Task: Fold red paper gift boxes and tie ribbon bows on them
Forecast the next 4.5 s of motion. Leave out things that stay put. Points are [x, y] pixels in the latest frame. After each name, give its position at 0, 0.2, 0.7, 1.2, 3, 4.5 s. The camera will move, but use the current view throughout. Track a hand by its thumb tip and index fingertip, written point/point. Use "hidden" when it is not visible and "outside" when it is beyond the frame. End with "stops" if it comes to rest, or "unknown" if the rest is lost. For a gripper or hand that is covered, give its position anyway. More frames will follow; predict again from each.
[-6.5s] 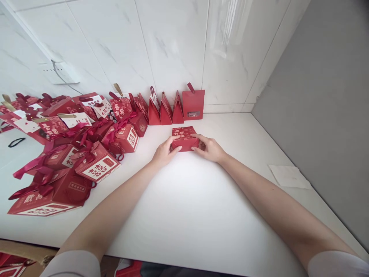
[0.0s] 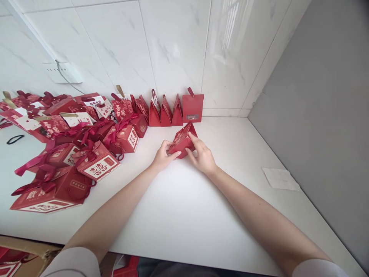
red floral triangular gift box: [183, 142] [183, 136] [177, 145] [183, 144] [181, 150] [181, 143]
left hand: [181, 152]/[175, 146] [177, 150]/[175, 145] [170, 144]/[171, 146] [177, 149]/[176, 146] unknown
right hand: [189, 150]/[190, 133] [188, 151]/[182, 139] [179, 159]/[183, 142] [182, 151]/[186, 136] [180, 150]/[180, 138] [195, 138]/[191, 141]

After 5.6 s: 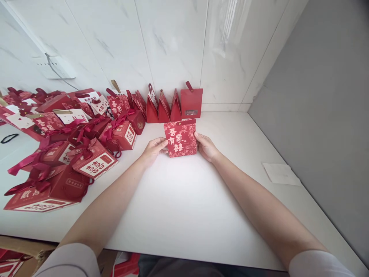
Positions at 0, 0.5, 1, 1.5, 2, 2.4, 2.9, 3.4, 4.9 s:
red floral triangular gift box: [180, 138] [172, 133] [170, 129] [182, 137] [181, 135] [180, 135] [184, 131] [184, 134] [186, 140]
left hand: [168, 142]/[169, 143] [176, 154]/[160, 128] [170, 142]/[164, 128] [176, 149]/[178, 140] [176, 149]/[175, 151] [174, 150]/[175, 151] [169, 145]/[168, 142] [176, 149]/[172, 147] [180, 157]/[176, 137]
right hand: [195, 132]/[191, 140] [180, 153]/[179, 151] [183, 147]/[184, 135] [182, 146]/[184, 130] [185, 147]/[187, 147] [186, 147]/[187, 148] [178, 156]/[181, 161] unknown

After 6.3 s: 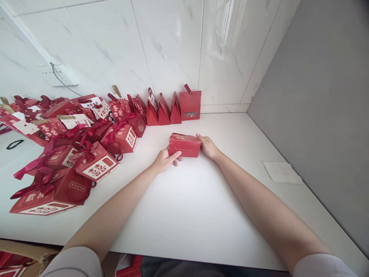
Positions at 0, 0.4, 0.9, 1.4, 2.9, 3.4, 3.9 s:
red floral triangular gift box: [185, 145] [185, 145] [185, 145] [185, 144] [185, 142] [175, 146] [164, 149]
left hand: [180, 151]/[181, 150] [179, 150]/[180, 150] [180, 151]/[180, 149] [184, 158]/[181, 148] [180, 157]/[175, 138] unknown
right hand: [196, 134]/[198, 149] [196, 133]/[197, 148] [196, 134]/[197, 149] [196, 134]/[196, 147] [188, 143]/[194, 143] [196, 133]/[187, 135] [190, 137]/[186, 143]

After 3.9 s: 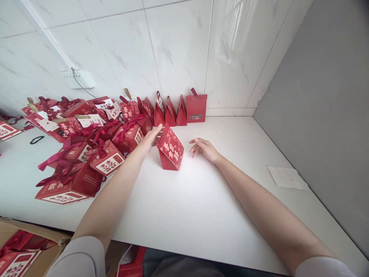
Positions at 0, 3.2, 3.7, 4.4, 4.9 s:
red gift box with ribbon bow: [70, 184] [70, 184] [70, 184] [150, 189] [181, 153]
right hand: [195, 138]/[191, 144] [189, 151]/[189, 154] [189, 151]/[189, 154] [189, 148]/[189, 152] [198, 138]/[189, 139]

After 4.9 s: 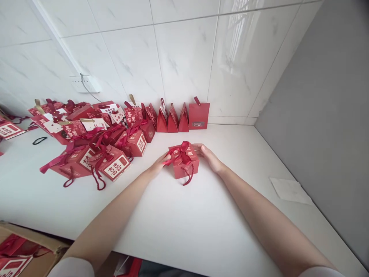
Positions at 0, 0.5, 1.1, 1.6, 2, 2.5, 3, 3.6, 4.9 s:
red gift box with ribbon bow: [184, 160] [187, 160] [193, 164] [187, 161] [188, 155] [194, 150] [191, 152] [190, 152] [188, 181]
left hand: [171, 152]/[182, 148] [173, 156]/[180, 152] [183, 175]/[178, 145] [182, 174]/[173, 143] [174, 165]/[174, 144] [177, 153]/[187, 167] [176, 156]/[183, 166] [175, 157]/[172, 158] [183, 171]/[182, 169]
right hand: [202, 146]/[192, 146] [201, 154]/[193, 147] [203, 148]/[193, 149] [199, 149]/[188, 146] [195, 151]/[195, 141] [203, 144]/[200, 138] [201, 147]/[199, 139] [200, 148]/[198, 139] [201, 162]/[197, 159]

